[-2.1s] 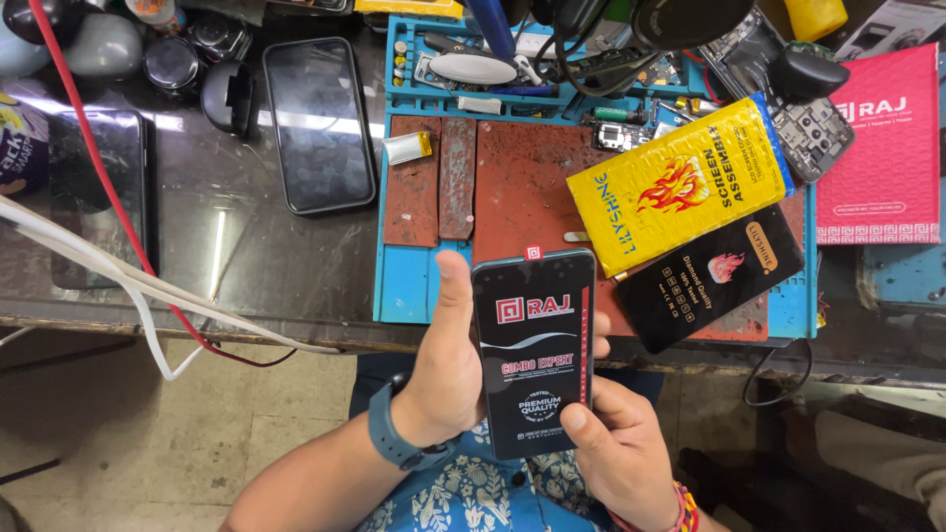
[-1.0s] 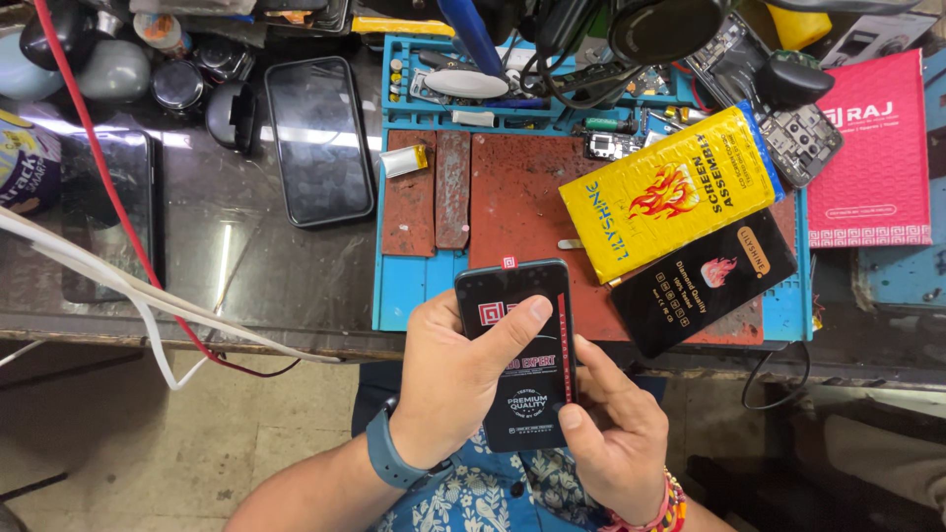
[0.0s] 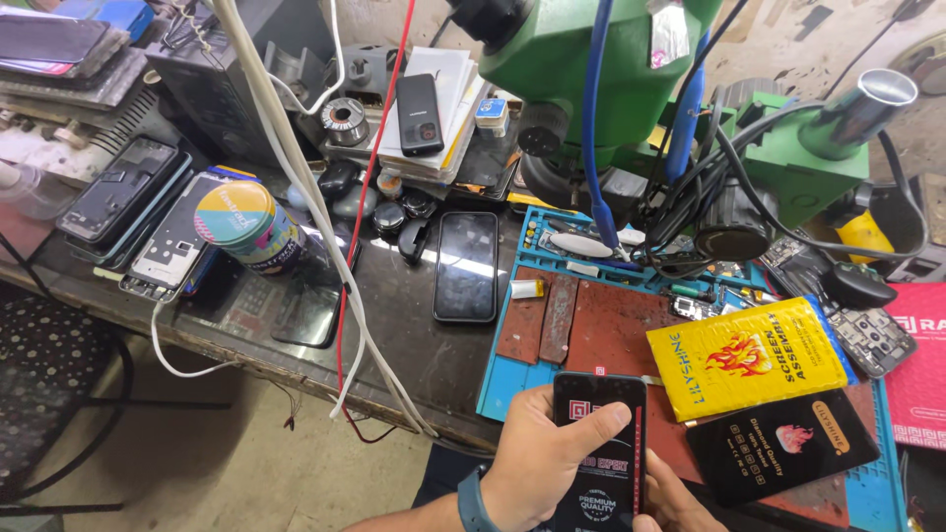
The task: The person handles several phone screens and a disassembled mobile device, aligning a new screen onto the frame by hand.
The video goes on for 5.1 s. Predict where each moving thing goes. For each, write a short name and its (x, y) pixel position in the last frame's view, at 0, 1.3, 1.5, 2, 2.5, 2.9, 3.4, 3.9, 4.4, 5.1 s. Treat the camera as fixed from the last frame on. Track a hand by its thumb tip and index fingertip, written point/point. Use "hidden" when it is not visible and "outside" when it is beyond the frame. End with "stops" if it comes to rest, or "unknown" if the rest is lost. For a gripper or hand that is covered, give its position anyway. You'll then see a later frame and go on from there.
RAJ phone screen with black front and silver back: (596, 455) (596, 475) (598, 471) (611, 469) (601, 447) (609, 420) (612, 424) (652, 452) hidden hidden
disassembled teal phone frame: (596, 454) (596, 474) (598, 469) (611, 469) (601, 447) (609, 420) (612, 424) (681, 478) outside outside
left hand: (618, 413)/(624, 406) (618, 423)/(621, 418) (618, 421)/(624, 414) (550, 387)/(625, 404) (546, 382)/(640, 409) (551, 362)/(648, 386) (558, 368)/(648, 387) (685, 492)/(659, 405) outside outside
right hand: (635, 509)/(631, 447) outside/(647, 467) outside/(645, 462) (645, 529)/(661, 461) (652, 531)/(672, 462) outside outside/(662, 515) outside/(683, 505) outside/(694, 530) outside

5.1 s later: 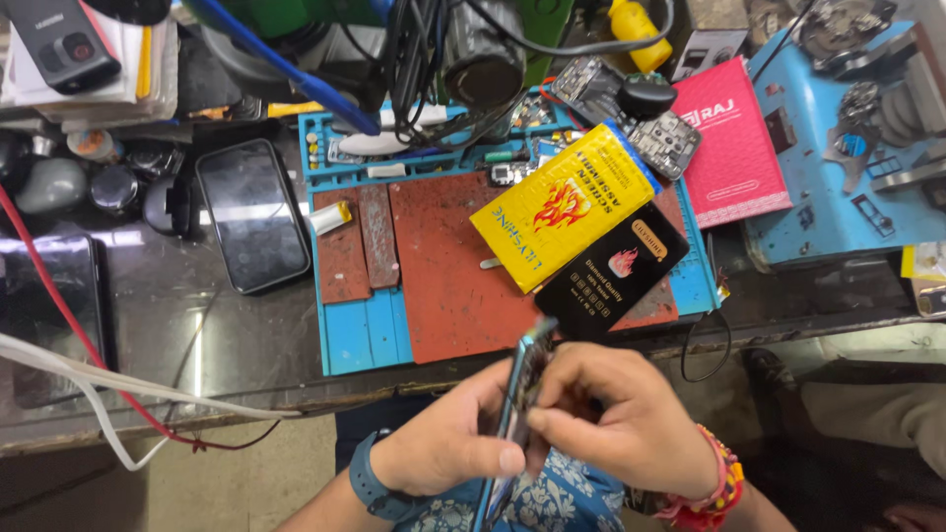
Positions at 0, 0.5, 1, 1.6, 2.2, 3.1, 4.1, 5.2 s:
RAJ phone screen with black front and silver back: hidden hidden hidden hidden hidden hidden (288, 319) (226, 241)
disassembled teal phone frame: (513, 426) (438, 361) (465, 373) (438, 370) (444, 352) (436, 363) (534, 328) (504, 350)
left hand: (508, 451)/(558, 374) (424, 378)/(464, 278) (484, 436)/(479, 298) (405, 385)/(471, 288) (456, 407)/(454, 276) (428, 444)/(450, 273) (247, 286)/(314, 243) (229, 222)/(167, 198)
right hand: (548, 412)/(553, 401) (518, 415)/(515, 399) (512, 413)/(507, 400) (511, 419)/(497, 400) (478, 460)/(502, 316) (479, 468)/(526, 301) (578, 413)/(533, 337) (573, 371)/(496, 360)

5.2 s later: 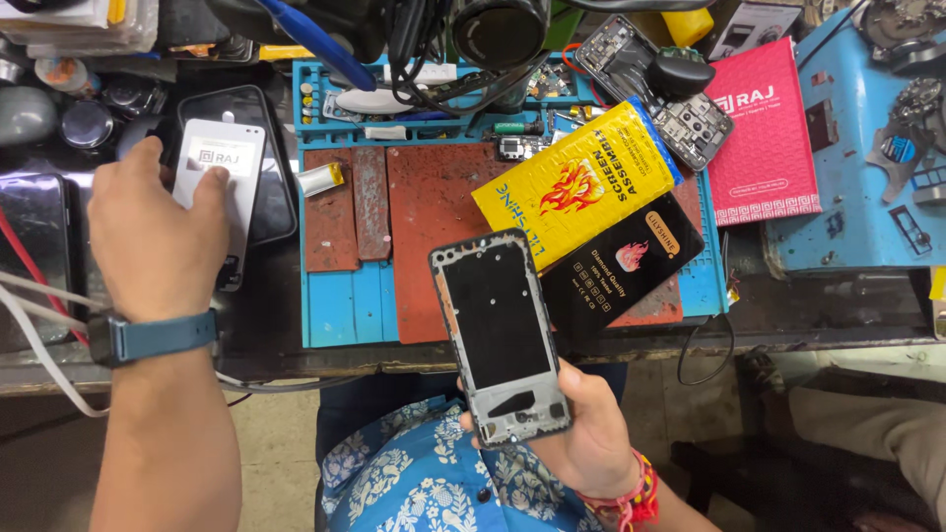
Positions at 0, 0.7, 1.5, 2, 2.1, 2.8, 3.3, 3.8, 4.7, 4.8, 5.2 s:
disassembled teal phone frame: (500, 337) (483, 325) (465, 288) (493, 252) (490, 255) (515, 256) (513, 264) (512, 265) (514, 269) (513, 268) (540, 276)
black Lilyshine phone screen: (621, 266) (621, 266) (626, 265) (675, 269) (703, 280) (605, 284) (592, 288) (565, 277) (557, 273) (549, 273) (543, 277)
left hand: (221, 180)/(155, 149) (481, 318)/(481, 276) (434, 252)/(520, 241) (485, 260)/(497, 227) (482, 259)/(497, 231) (431, 231)/(541, 213) (440, 232)/(555, 221) (532, 301)/(543, 235) (504, 276)/(540, 230) (509, 281)/(541, 227) (513, 294)/(544, 240)
right hand: (570, 365)/(491, 347) (554, 378)/(532, 341) (686, 269)/(701, 260) (708, 287)/(749, 249) (735, 300)/(764, 259) (644, 299)/(662, 228) (630, 301)/(649, 235) (613, 295)/(628, 229) (606, 285)/(621, 227) (601, 286)/(615, 225) (588, 286)/(607, 221)

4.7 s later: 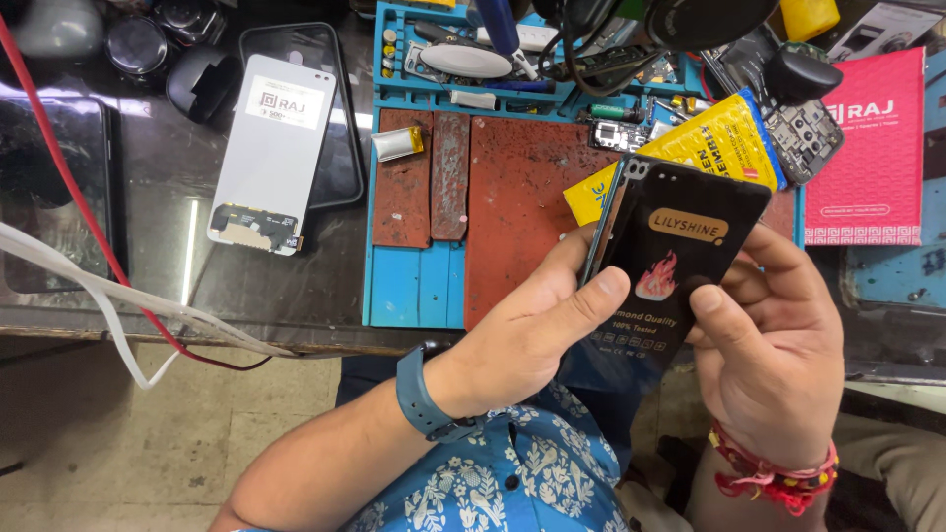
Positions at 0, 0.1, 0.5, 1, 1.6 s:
disassembled teal phone frame: (615, 266) (617, 266) (633, 275) (639, 274) (620, 276)
black Lilyshine phone screen: (665, 278) (656, 277) (646, 279) (643, 276) (615, 266)
left hand: (615, 276)/(643, 224) (621, 283)/(650, 221) (615, 295)/(648, 237) (609, 297)/(648, 248) (642, 349)/(597, 213)
right hand: (705, 296)/(730, 233) (698, 296)/(724, 229) (681, 293)/(714, 224) (669, 295)/(705, 235) (621, 340)/(646, 295)

